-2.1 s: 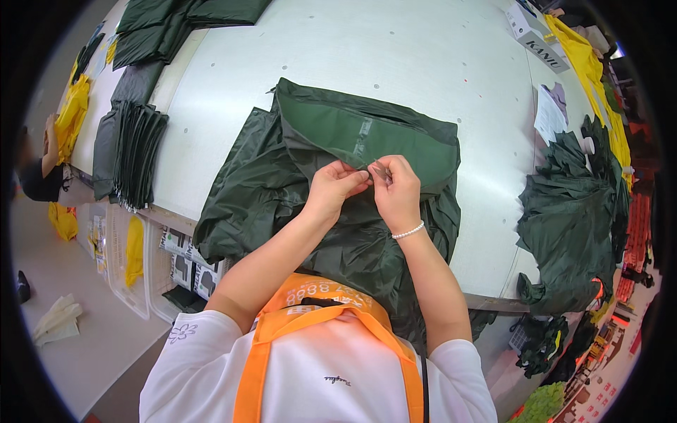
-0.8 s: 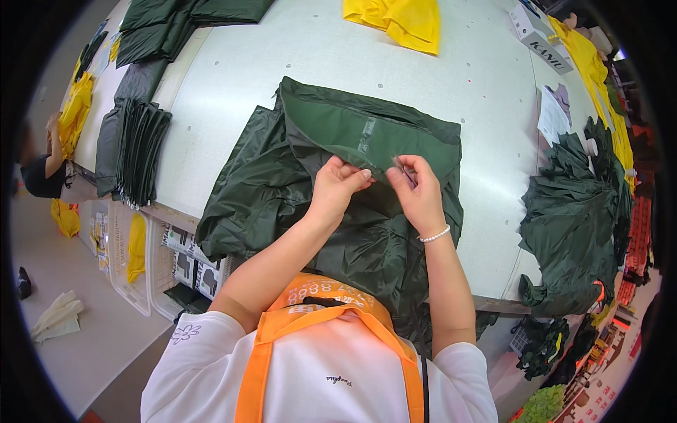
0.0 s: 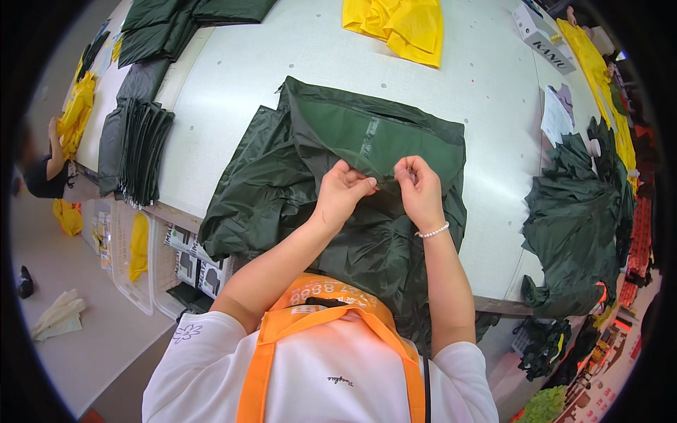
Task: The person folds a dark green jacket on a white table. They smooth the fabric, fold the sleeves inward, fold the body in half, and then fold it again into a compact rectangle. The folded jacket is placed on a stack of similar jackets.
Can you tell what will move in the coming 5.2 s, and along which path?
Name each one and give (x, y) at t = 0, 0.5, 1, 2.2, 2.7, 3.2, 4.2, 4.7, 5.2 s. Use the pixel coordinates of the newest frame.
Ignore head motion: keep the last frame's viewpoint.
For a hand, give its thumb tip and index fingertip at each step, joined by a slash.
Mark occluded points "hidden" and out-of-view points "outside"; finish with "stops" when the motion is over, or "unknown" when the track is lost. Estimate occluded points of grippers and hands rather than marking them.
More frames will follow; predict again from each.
dark green jacket: (351, 219) (347, 224) (352, 216) (352, 218) (346, 212) (338, 202) (351, 203) (342, 202) (349, 206)
pink thread snips: (411, 176) (408, 180) (416, 183) (428, 180) (507, 258) (498, 248) stops
left hand: (372, 180)/(368, 163) (377, 187)/(378, 176) (372, 177)/(370, 168) (363, 179)/(358, 170) (268, 133)/(273, 114) (300, 130)/(292, 128) (337, 194)/(335, 162) (319, 147)/(315, 127) (354, 174)/(362, 159)
right hand: (394, 170)/(395, 173) (397, 178)/(401, 178) (398, 180)/(405, 177) (421, 173)/(418, 182) (499, 253)/(510, 251) (352, 218)/(354, 186) (428, 197)/(443, 194) (368, 187)/(361, 166) (394, 187)/(398, 171)

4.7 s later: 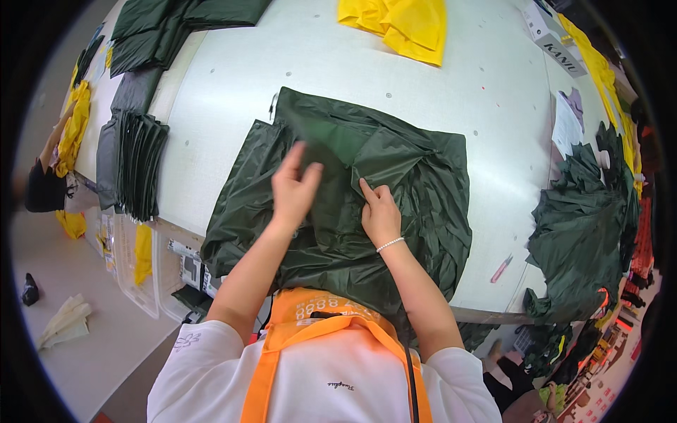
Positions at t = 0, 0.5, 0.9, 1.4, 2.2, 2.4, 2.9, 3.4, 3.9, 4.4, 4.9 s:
pink thread snips: (501, 269) (501, 269) (501, 269) (501, 269) (501, 269) (502, 266) (423, 147) (395, 136) (399, 137) (423, 138) (428, 149)
left hand: (319, 168)/(315, 146) (356, 194)/(365, 178) (354, 185)/(369, 166) (354, 216)/(373, 198) (379, 152)/(380, 131) (379, 145)/(380, 127) (383, 137)/(381, 138) (377, 135)/(389, 122) (376, 133)/(391, 121) (378, 133)/(390, 128) (393, 136)/(392, 133)
right hand: (371, 206)/(364, 184) (398, 208)/(402, 192) (374, 205)/(365, 191) (367, 261)/(364, 223) (493, 235)/(502, 234) (496, 265)/(505, 266) (411, 152)/(416, 147) (393, 141)/(396, 139) (391, 143)/(395, 140) (404, 139)/(409, 135) (412, 144)/(415, 137)

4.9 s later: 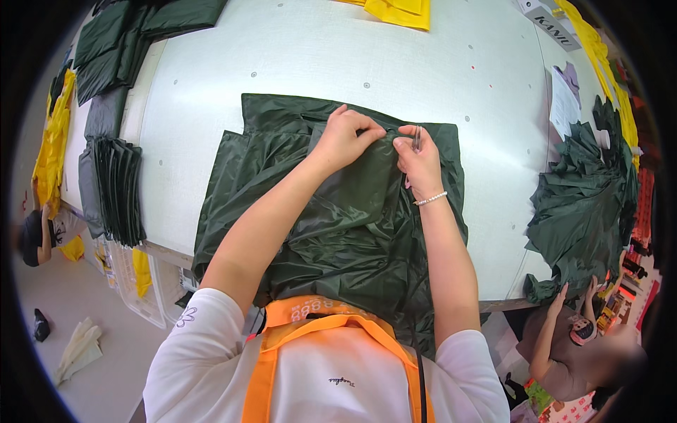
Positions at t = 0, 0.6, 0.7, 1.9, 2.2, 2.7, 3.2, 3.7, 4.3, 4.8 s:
dark green jacket: (336, 226) (336, 226) (336, 226) (336, 228) (336, 228) (337, 228) (336, 228) (335, 228) (334, 229) (353, 232)
pink thread snips: (414, 153) (416, 156) (416, 156) (415, 159) (416, 159) (393, 150) (388, 147) (380, 142) (377, 140) (491, 243)
left hand: (375, 133)/(373, 129) (372, 133)/(371, 129) (373, 134)/(373, 130) (375, 140)/(377, 135) (376, 136)/(374, 134) (375, 136)/(373, 132) (374, 134)/(371, 131) (369, 125)/(371, 125) (358, 123)/(360, 121) (270, 253)/(266, 235)
right hand: (396, 140)/(399, 131) (400, 143)/(402, 136) (400, 143)/(403, 136) (399, 148)/(403, 141) (398, 146)/(402, 141) (392, 154)/(397, 141) (388, 153)/(389, 144) (382, 147)/(380, 137) (383, 147)/(383, 136) (486, 242)/(495, 234)

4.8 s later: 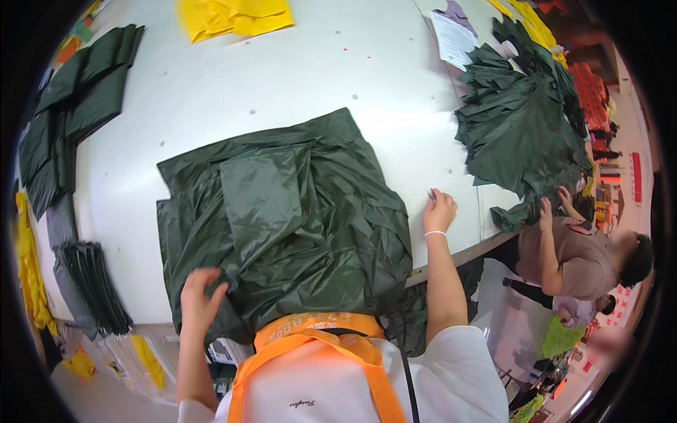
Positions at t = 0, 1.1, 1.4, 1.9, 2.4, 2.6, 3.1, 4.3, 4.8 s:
dark green jacket: (291, 243) (280, 256) (277, 254) (278, 250) (278, 251) (276, 249) (279, 246) (279, 241) (295, 231)
left hand: (227, 290)/(217, 275) (287, 257)/(287, 244) (277, 240)/(275, 230) (274, 230)/(276, 216) (271, 218)/(270, 202) (259, 191)/(258, 183) (254, 171)/(253, 165) (233, 153)/(231, 149) (257, 177)/(256, 154)
right hand: (430, 200)/(436, 189) (296, 220)/(301, 208) (287, 239)/(287, 227) (281, 217)/(282, 208) (277, 205)/(278, 197) (277, 203)/(271, 190) (271, 185)/(266, 169) (266, 156)/(269, 157) (265, 150)/(268, 152)

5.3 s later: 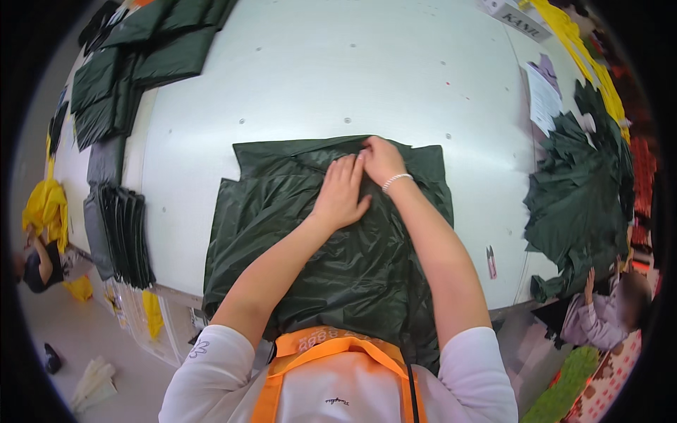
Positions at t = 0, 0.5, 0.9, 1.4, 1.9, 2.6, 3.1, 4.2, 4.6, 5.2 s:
dark green jacket: (333, 254) (340, 255) (342, 254) (345, 254) (355, 258) (342, 259) (307, 313) (284, 295) (283, 296) (287, 300)
pink thread snips: (491, 262) (491, 262) (491, 262) (491, 262) (491, 262) (492, 248) (260, 263) (250, 244) (235, 244) (229, 251)
left hand: (368, 197)/(362, 158) (400, 195)/(394, 162) (405, 178)/(393, 162) (391, 162)/(386, 163) (302, 159)/(295, 160) (257, 199)/(250, 201) (261, 262)/(245, 263) (240, 230)/(247, 222) (242, 233)/(248, 224) (246, 236)/(249, 230)
right hand: (365, 153)/(367, 147) (417, 165)/(417, 153) (411, 169)/(413, 165) (412, 167)/(413, 165) (433, 173)/(434, 172) (483, 247)/(489, 244) (259, 241)/(256, 229) (267, 231)/(273, 218) (255, 232)/(259, 223) (254, 237)/(257, 226)

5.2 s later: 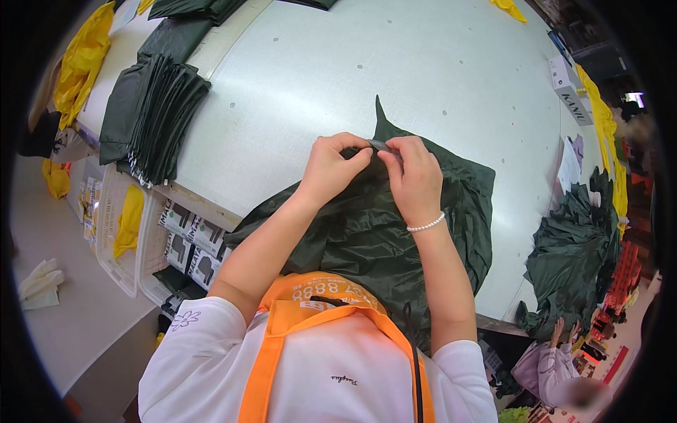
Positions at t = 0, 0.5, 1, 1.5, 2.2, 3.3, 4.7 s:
dark green jacket: (376, 229) (374, 232) (403, 224) (396, 217) (444, 233) (444, 235) (425, 376)
pink thread snips: (384, 148) (390, 142) (504, 167) (510, 211) (538, 224) (525, 234) (544, 351)
left hand: (367, 152)/(367, 150) (363, 152)/(360, 145) (337, 130)/(332, 123) (484, 179)/(501, 157) (486, 197)/(493, 192) (486, 200)/(492, 201) (406, 399)/(418, 382)
right hand: (383, 155)/(393, 146) (383, 146)/(389, 134) (486, 162)/(483, 158) (484, 203)/(490, 195) (496, 210)/(497, 207) (495, 220)/(492, 220) (403, 281)/(410, 256)

